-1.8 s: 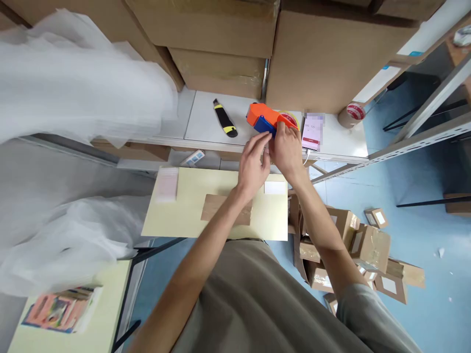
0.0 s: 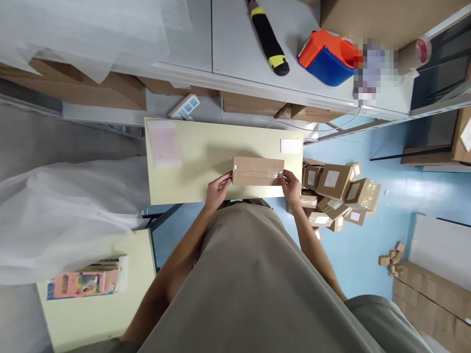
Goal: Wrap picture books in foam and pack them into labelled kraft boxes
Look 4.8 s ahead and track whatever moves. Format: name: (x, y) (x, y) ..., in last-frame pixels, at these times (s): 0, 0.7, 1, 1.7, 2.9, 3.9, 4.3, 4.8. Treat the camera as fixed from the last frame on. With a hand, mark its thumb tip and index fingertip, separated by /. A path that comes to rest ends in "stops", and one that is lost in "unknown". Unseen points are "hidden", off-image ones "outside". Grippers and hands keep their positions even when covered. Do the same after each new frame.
small labelled kraft box: (258, 172) (254, 172) (254, 173) (257, 175) (241, 161) (247, 155) (248, 155) (245, 158)
left hand: (233, 177)/(233, 173) (241, 186)/(240, 172) (239, 171)/(234, 182) (237, 176)/(235, 176) (221, 177)/(220, 174) (212, 161)/(215, 152) (230, 161)/(233, 154) (219, 170)/(217, 156)
right hand: (280, 173)/(279, 172) (279, 173)/(281, 171) (279, 172)/(281, 171) (278, 175)/(281, 175) (266, 173)/(263, 175) (278, 160)/(274, 159) (269, 162)/(266, 156) (267, 163)/(269, 151)

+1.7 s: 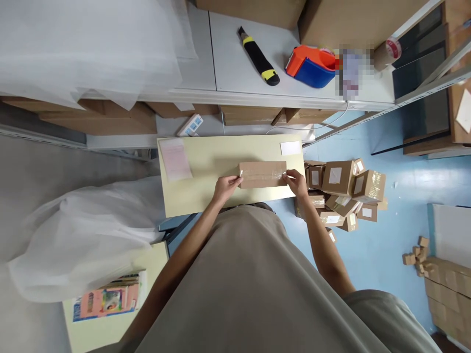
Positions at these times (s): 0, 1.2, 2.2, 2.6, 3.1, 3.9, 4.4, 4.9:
small labelled kraft box: (263, 175) (246, 165) (251, 158) (251, 158) (249, 162) (247, 164) (254, 162) (254, 162)
left hand: (244, 178)/(242, 179) (229, 182)/(227, 180) (220, 167)/(222, 159) (236, 165)/(238, 158) (227, 176)/(224, 163) (229, 177)/(223, 163) (174, 173)/(167, 167) (177, 170)/(175, 166)
right hand: (282, 173)/(284, 173) (270, 174)/(268, 176) (280, 159)/(276, 159) (272, 162)/(268, 157) (271, 164)/(271, 153) (257, 159)/(260, 142) (178, 169)/(185, 157) (185, 168)/(187, 166)

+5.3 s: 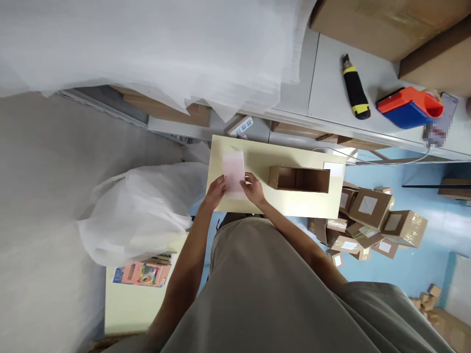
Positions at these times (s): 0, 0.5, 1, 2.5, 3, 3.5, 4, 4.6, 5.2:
small labelled kraft box: (300, 179) (300, 179) (298, 177) (295, 177) (294, 177) (291, 177) (287, 178) (285, 181) (284, 180)
foam-wrapped pink picture book: (234, 172) (280, 188) (324, 163) (304, 184) (304, 184) (304, 184) hidden hidden hidden
right hand: (238, 180)/(240, 175) (292, 198)/(285, 188) (322, 182)/(319, 173) (326, 187)/(324, 180) (320, 173)/(317, 168) (315, 170)/(313, 163) (313, 181)/(308, 178) (313, 185)/(309, 183) (316, 184)/(310, 184)

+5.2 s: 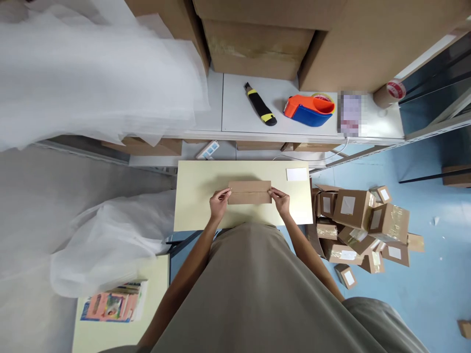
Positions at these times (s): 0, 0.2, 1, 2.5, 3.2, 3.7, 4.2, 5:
small labelled kraft box: (249, 192) (249, 192) (256, 190) (256, 190) (256, 190) (257, 189) (262, 189) (263, 190)
orange and blue tape dispenser: (309, 110) (309, 110) (291, 137) (229, 219) (225, 220) (229, 207) (220, 196) (226, 198)
left hand: (229, 191)/(230, 191) (233, 184)/(232, 185) (275, 165)/(275, 162) (210, 206)/(217, 207) (205, 212)/(213, 215) (214, 194)/(217, 198) (227, 189)/(228, 194) (234, 198)/(236, 190)
right hand: (269, 191)/(268, 192) (273, 183)/(272, 183) (287, 148)/(293, 142) (223, 226)/(240, 221) (219, 226)/(236, 220) (219, 210)/(243, 211) (214, 198)/(231, 200) (218, 201)/(239, 200)

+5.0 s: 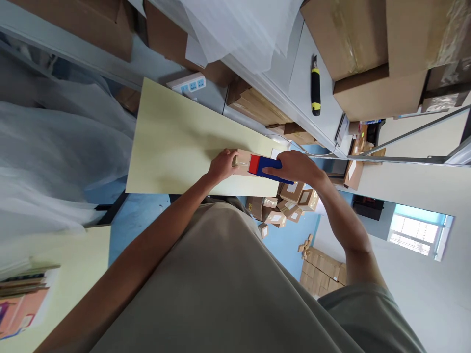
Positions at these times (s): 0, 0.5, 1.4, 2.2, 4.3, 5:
small labelled kraft box: (247, 163) (247, 164) (240, 164) (242, 165) (227, 153) (227, 153)
orange and blue tape dispenser: (271, 169) (278, 170) (272, 170) (276, 174) (249, 191) (257, 208)
left hand: (237, 166)/(239, 158) (237, 170)/(238, 158) (238, 158)/(233, 161) (236, 158)/(231, 160) (221, 189)/(219, 175) (261, 216)/(257, 210)
right hand: (262, 170)/(280, 173) (270, 171)/(281, 171) (270, 171)/(269, 168) (275, 174)/(276, 174) (248, 199)/(249, 194) (257, 215)/(258, 203)

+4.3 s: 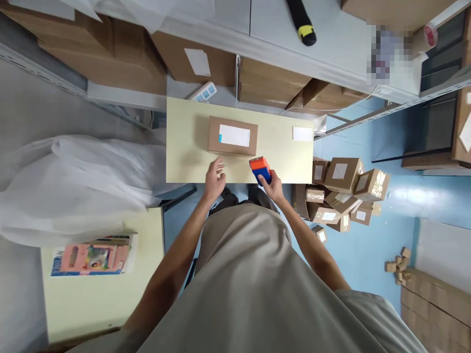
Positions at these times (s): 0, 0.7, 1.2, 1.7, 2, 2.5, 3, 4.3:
small labelled kraft box: (233, 136) (233, 136) (233, 136) (233, 136) (233, 136) (233, 136) (233, 136) (250, 136)
orange and blue tape dispenser: (261, 171) (275, 189) (292, 188) (284, 186) (281, 179) (283, 163) (281, 163) (272, 171)
left hand: (225, 168)/(222, 156) (269, 193)/(266, 187) (293, 192)/(288, 187) (275, 183)/(270, 183) (255, 175)/(253, 176) (243, 157)/(242, 158) unknown
right hand: (259, 178)/(264, 175) (275, 197)/(277, 185) (293, 196)/(293, 185) (285, 192)/(283, 180) (283, 184)/(284, 173) (282, 168)/(286, 159) (279, 167)/(284, 161) (273, 177)/(273, 171)

